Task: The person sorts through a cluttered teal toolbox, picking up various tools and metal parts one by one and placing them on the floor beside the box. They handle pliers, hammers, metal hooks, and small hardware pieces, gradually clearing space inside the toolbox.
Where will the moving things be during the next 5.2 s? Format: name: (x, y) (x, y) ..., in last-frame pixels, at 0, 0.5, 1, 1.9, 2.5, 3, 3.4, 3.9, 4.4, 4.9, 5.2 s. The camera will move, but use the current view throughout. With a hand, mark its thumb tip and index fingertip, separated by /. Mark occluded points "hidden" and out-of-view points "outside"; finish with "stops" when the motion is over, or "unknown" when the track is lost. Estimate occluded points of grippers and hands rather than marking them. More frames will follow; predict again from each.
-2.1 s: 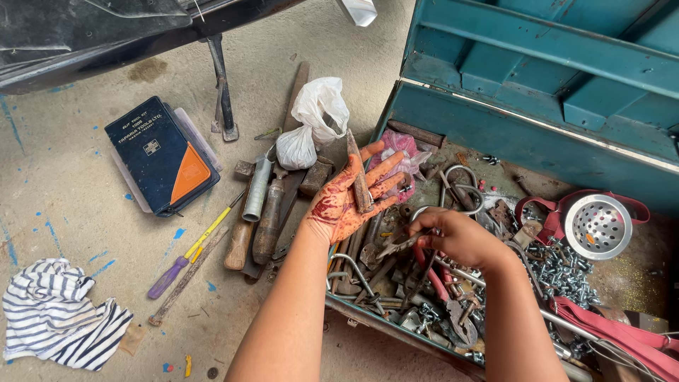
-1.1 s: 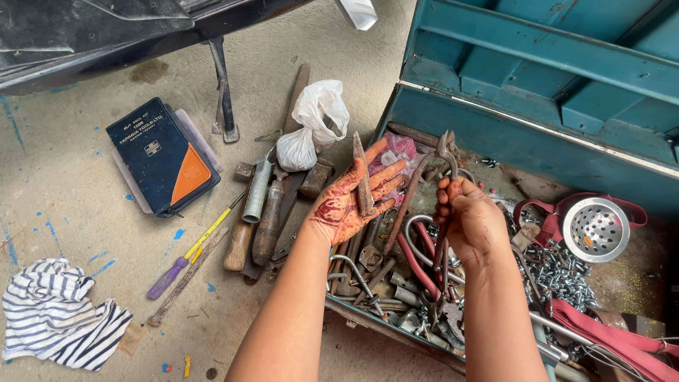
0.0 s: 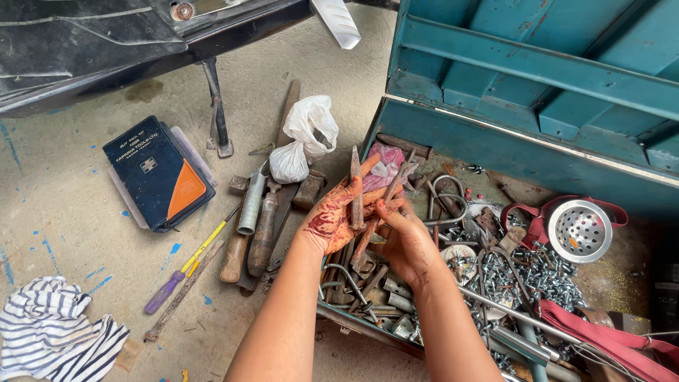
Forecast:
short rusty pointed chisel: (356, 191) (371, 205) (328, 173) (160, 268) (199, 278) (191, 264) stops
rusty long-handled pincers: (387, 202) (421, 201) (368, 159) (211, 258) (197, 252) (185, 247) stops
dark rusty pincers with curved handles: hidden hidden hidden (429, 278) (429, 278) (429, 278) (429, 278) (429, 278) (429, 278) (428, 287) (410, 300)
left hand: (353, 177)/(377, 157) (388, 200)/(397, 180) (337, 195)/(338, 182) (176, 282)/(171, 275) (193, 258)/(185, 251) (256, 281)/(240, 246) (328, 366)/(336, 297) (417, 247)/(414, 215) (400, 249)/(392, 236) (364, 221)/(370, 221) (380, 226)/(380, 223)
right hand: (381, 203)/(380, 197) (400, 209)/(394, 199) (341, 175)/(333, 166) (190, 269)/(188, 264) (194, 253)/(192, 247) (302, 242)/(295, 235) (428, 257)/(422, 238) (490, 253)/(471, 226) (437, 265)/(419, 258) (453, 258)/(431, 247) (440, 269)/(421, 256)

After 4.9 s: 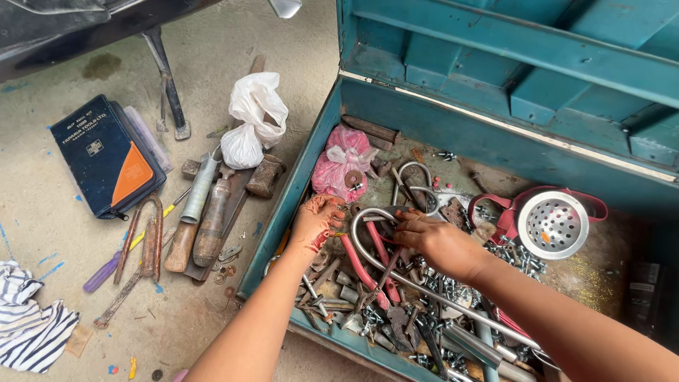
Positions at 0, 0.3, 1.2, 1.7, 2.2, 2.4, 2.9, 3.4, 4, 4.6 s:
dark rusty pincers with curved handles: (386, 276) (368, 289) (386, 234) (423, 188) (442, 194) (435, 197) (440, 196) (441, 204) (443, 214) (342, 165)
red-handled pliers: (384, 296) (384, 296) (384, 296) (384, 296) (384, 296) (381, 293) (385, 300) (371, 197) (348, 196) (284, 135)
left hand: (333, 204)/(339, 204) (350, 210)/(351, 207) (330, 165)/(373, 196) (374, 187)/(374, 197) (363, 279)/(386, 277) (365, 280)/(382, 272) (368, 289)/(367, 266) (360, 205)/(338, 205) (347, 201)/(351, 205) (278, 157)/(309, 165)
right hand: (417, 246)/(394, 234) (402, 256)/(384, 243) (399, 235)/(387, 229) (437, 201)/(426, 206) (453, 205)/(441, 208) (447, 209)/(437, 211) (454, 212)/(446, 214) (453, 220)/(445, 223) (439, 221)/(434, 220) (348, 154)/(325, 155)

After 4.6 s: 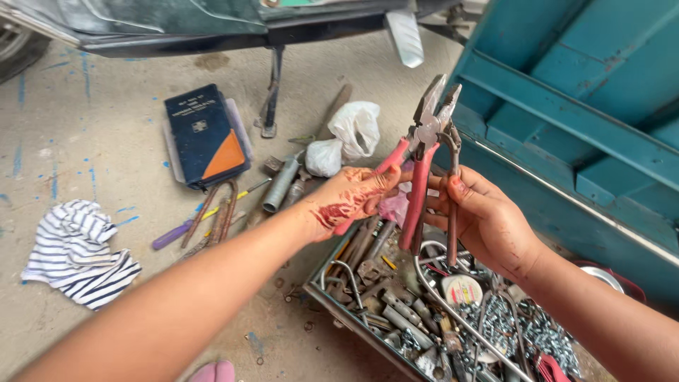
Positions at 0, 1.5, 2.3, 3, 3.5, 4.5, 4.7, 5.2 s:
dark rusty pincers with curved handles: (452, 186) (217, 236) stops
red-handled pliers: (416, 154) (173, 251) (180, 244) stops
dark round cutting disc: hidden hidden hidden hidden (443, 207) (412, 197) stops
left hand: (397, 171)/(412, 183) (197, 248)/(186, 237) (394, 225)/(399, 189) (398, 233)/(404, 193) (408, 231)/(400, 197) (398, 215)/(383, 220) stops
right hand: (458, 178)/(432, 176) (231, 247)/(239, 230) (435, 220)/(439, 199) (439, 245)/(435, 239) (469, 199)/(461, 188) (502, 251)/(479, 222) (504, 258)/(496, 236) (496, 227)/(496, 227)

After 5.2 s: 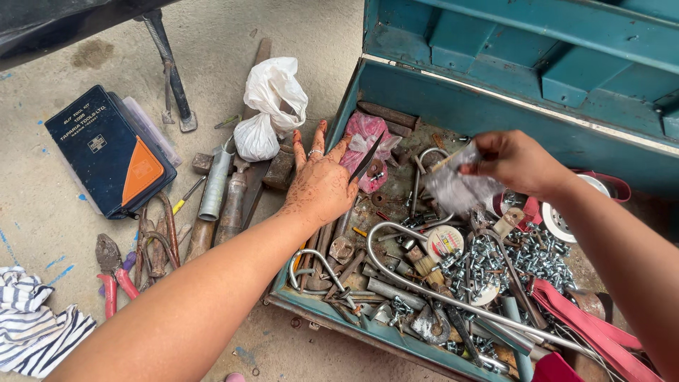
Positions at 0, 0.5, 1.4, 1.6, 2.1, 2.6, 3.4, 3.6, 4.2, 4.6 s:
dark round cutting disc: (366, 159) (366, 158) (202, 185) (140, 233) (107, 271) (109, 274) (112, 279) stops
flat metal scraper with wooden grip: (458, 180) (454, 189) (317, 161) (210, 240) (137, 264) (150, 265) stops
small pink plastic bag of hardware: (368, 149) (368, 149) (368, 149) (368, 149) (368, 149) (368, 149) (368, 149) (368, 149) (380, 185) (386, 200)
left hand: (354, 186)/(340, 188) (355, 185)/(341, 187) (200, 217)/(174, 244) (147, 258)/(131, 283) (122, 287)/(109, 303) (144, 265)/(127, 270) (351, 183)/(331, 127) (355, 175)/(325, 121) (358, 169)/(330, 120) (349, 164)/(333, 119)
right hand: (468, 172)/(469, 171) (471, 188)/(469, 181) (336, 163)/(336, 157) (227, 237)/(229, 221) (163, 294)/(144, 264) (206, 253)/(183, 230) (412, 189)/(395, 157) (389, 180)/(380, 127) (384, 225)/(401, 206) (404, 193)/(411, 190)

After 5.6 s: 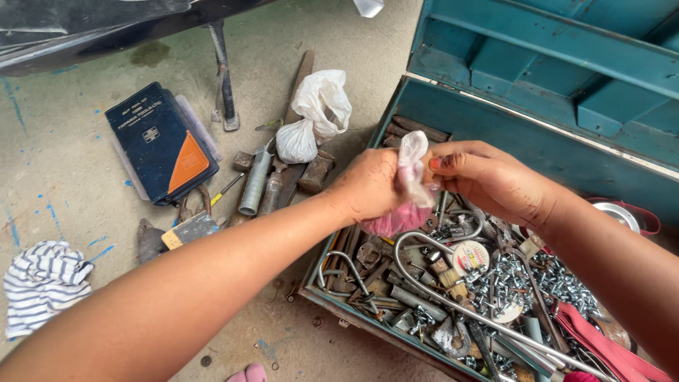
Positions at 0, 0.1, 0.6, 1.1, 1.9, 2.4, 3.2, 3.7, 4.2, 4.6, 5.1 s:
small pink plastic bag of hardware: (401, 198) (379, 196) (191, 210) (229, 218) (220, 210) stops
hammer with steel rod handle: (375, 215) (375, 215) (375, 215) (375, 215) (375, 215) (371, 220) (386, 232) (426, 216) (450, 216) (382, 253) (366, 238)
left hand: (426, 198)/(416, 179) (388, 187)/(390, 173) (189, 173)/(185, 171) (230, 204)/(225, 173) (393, 155)/(367, 133) (391, 157)/(367, 138) (385, 157)/(367, 140) (380, 157)/(362, 140) (429, 266)/(426, 202) (404, 273)/(381, 275) (386, 243)/(368, 256)
right hand: (444, 164)/(415, 169) (432, 149)/(410, 157) (313, 176)/(306, 184) (320, 183)/(317, 183) (424, 186)/(396, 177) (379, 206)/(374, 202) (412, 205)/(410, 204) (473, 221)/(477, 219) (466, 228)/(464, 219) (425, 231)/(412, 206) (430, 167)/(426, 156)

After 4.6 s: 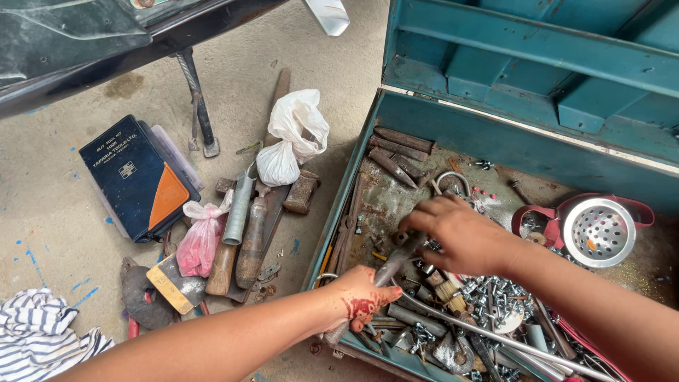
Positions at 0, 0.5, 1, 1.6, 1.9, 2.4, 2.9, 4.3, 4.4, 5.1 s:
flat metal scraper with wooden grip: (176, 284) (176, 284) (176, 284) (176, 284) (176, 284) (176, 284) hidden (175, 297) (178, 299) (188, 285)
hammer with steel rod handle: (377, 280) (363, 264) (367, 268) (364, 270) (361, 268) (359, 256) (186, 277) (100, 313) (100, 313) (102, 331)
white cloth with dark stripes: (45, 336) (45, 336) (45, 336) (45, 336) (45, 336) (45, 336) (45, 336) (3, 376) outside (22, 375)
thick dark tapered metal punch: (393, 168) (393, 168) (389, 161) (396, 196) (404, 212) hidden hidden (362, 253) stops
left hand: (404, 293)/(380, 295) (383, 262)/(366, 276) (387, 268)/(374, 281) (385, 268)/(374, 279) (381, 268)/(369, 281) (375, 277)/(360, 279) (166, 315)/(160, 316) (29, 380)/outside outside/(22, 381) (140, 318)/(132, 327)
right hand: (422, 251)/(406, 225) (424, 178)/(420, 167) (420, 182)/(420, 169) (423, 225)/(424, 222) (424, 233)/(422, 212) (412, 225)/(399, 207) (243, 259)/(237, 218) (164, 302)/(166, 283) (168, 296)/(169, 280) (192, 278)/(193, 264)

